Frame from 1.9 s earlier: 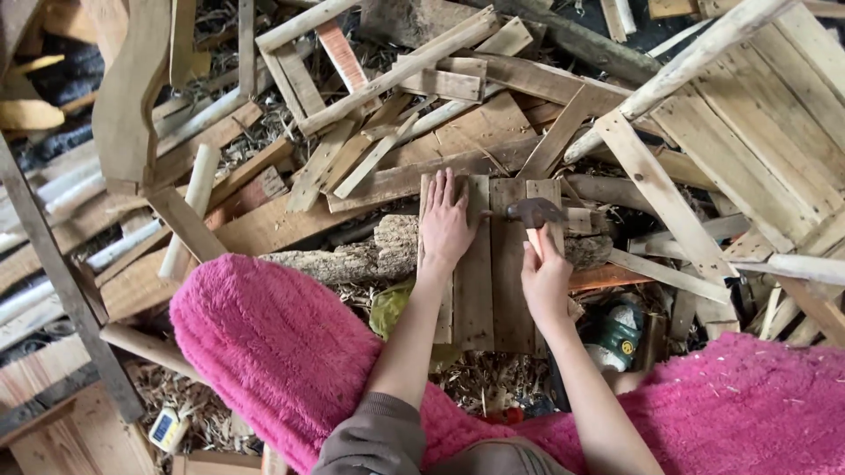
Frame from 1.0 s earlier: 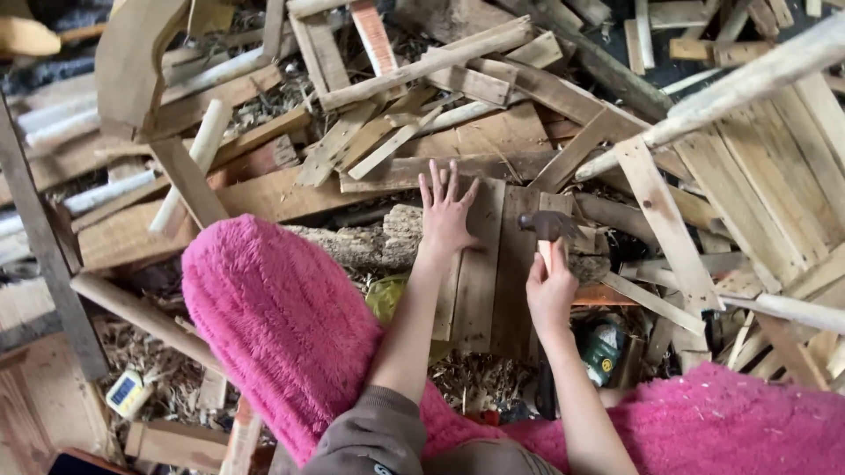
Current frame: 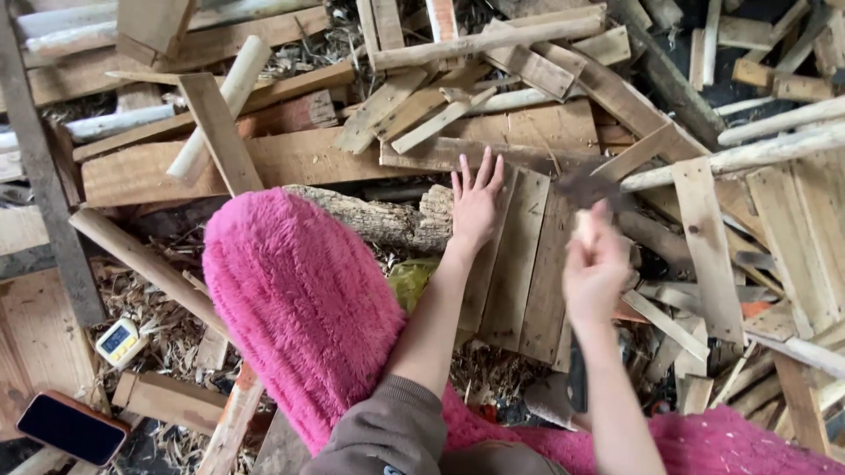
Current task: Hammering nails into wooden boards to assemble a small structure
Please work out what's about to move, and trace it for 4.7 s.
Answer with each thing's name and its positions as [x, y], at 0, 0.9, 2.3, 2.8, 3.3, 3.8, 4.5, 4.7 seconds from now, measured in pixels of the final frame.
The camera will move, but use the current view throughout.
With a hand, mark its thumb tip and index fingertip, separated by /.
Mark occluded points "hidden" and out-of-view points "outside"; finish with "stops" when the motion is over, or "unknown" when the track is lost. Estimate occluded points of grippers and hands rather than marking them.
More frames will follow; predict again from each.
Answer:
claw hammer with black grip: [585, 244] [581, 250] [689, 278] [783, 310] [714, 274] [688, 295] outside [759, 287]
left hand: [503, 191]/[503, 158] [497, 194]/[499, 162] [494, 199]/[500, 168] [493, 202]/[499, 172] [487, 205]/[495, 175] [483, 204]/[495, 172] stops
right hand: [578, 234]/[588, 206] [572, 232]/[582, 208] [614, 237]/[626, 204] [619, 221]/[630, 193] [597, 228]/[604, 200] [577, 236]/[580, 210] [592, 219]/[599, 192] [582, 232]/[599, 205]

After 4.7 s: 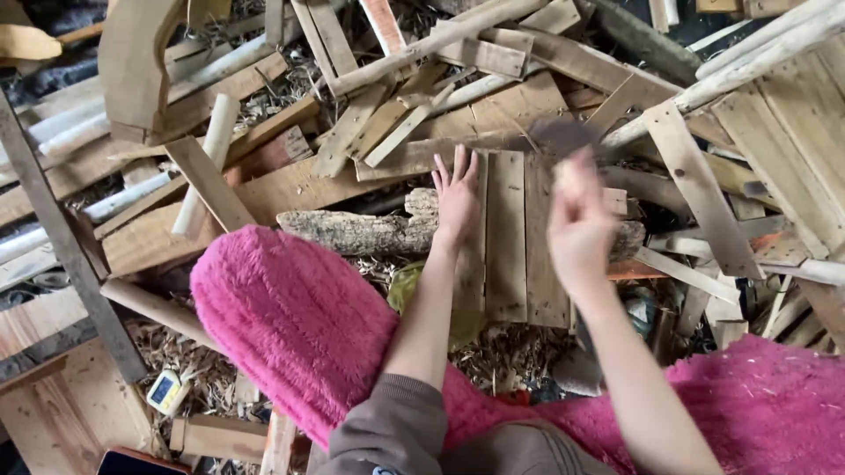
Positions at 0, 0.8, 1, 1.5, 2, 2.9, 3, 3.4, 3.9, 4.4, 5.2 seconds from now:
claw hammer with black grip: hidden [548, 249] hidden [697, 296] [763, 397] outside stops
small panel of nailed wooden boards: [523, 237] [523, 237] [523, 237] [523, 237] [547, 251] [699, 321] [764, 366] [825, 421] [822, 450] outside outside
left hand: [474, 189]/[476, 156] [473, 201]/[479, 166] [471, 202]/[480, 167] [464, 208]/[469, 168] [485, 179]/[461, 181] [652, 365]/[626, 308] [673, 404]/[671, 352] outside/[756, 445] outside/[682, 437] [588, 441]/[592, 375] [545, 376]/[518, 361]
right hand: [558, 194]/[565, 165] [516, 222]/[509, 199] [546, 187]/[545, 161] [545, 223]/[546, 199] [648, 305]/[663, 288] [684, 276]/[640, 262] [736, 272]/[669, 265] [760, 292]/[708, 260] [770, 321]/[760, 271] [813, 325]/[801, 306] outside/[807, 362]

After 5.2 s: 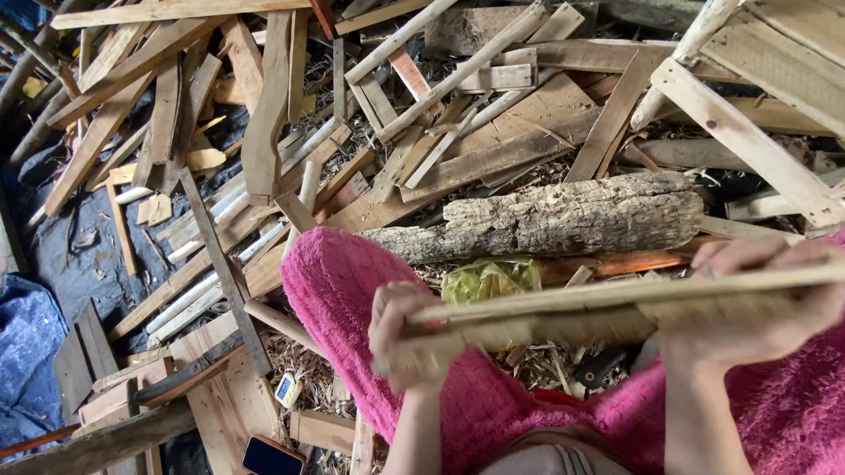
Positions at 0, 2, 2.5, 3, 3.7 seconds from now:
small panel of nailed wooden boards: [607, 310] [637, 310] [655, 297] [592, 277] [518, 141]
left hand: [455, 307]/[439, 300] [436, 375]/[488, 344] [468, 400]/[468, 350] [445, 388]/[446, 336] [485, 196]/[476, 214]
right hand: [815, 278]/[768, 264] outside/[833, 359] outside/[818, 368] unknown

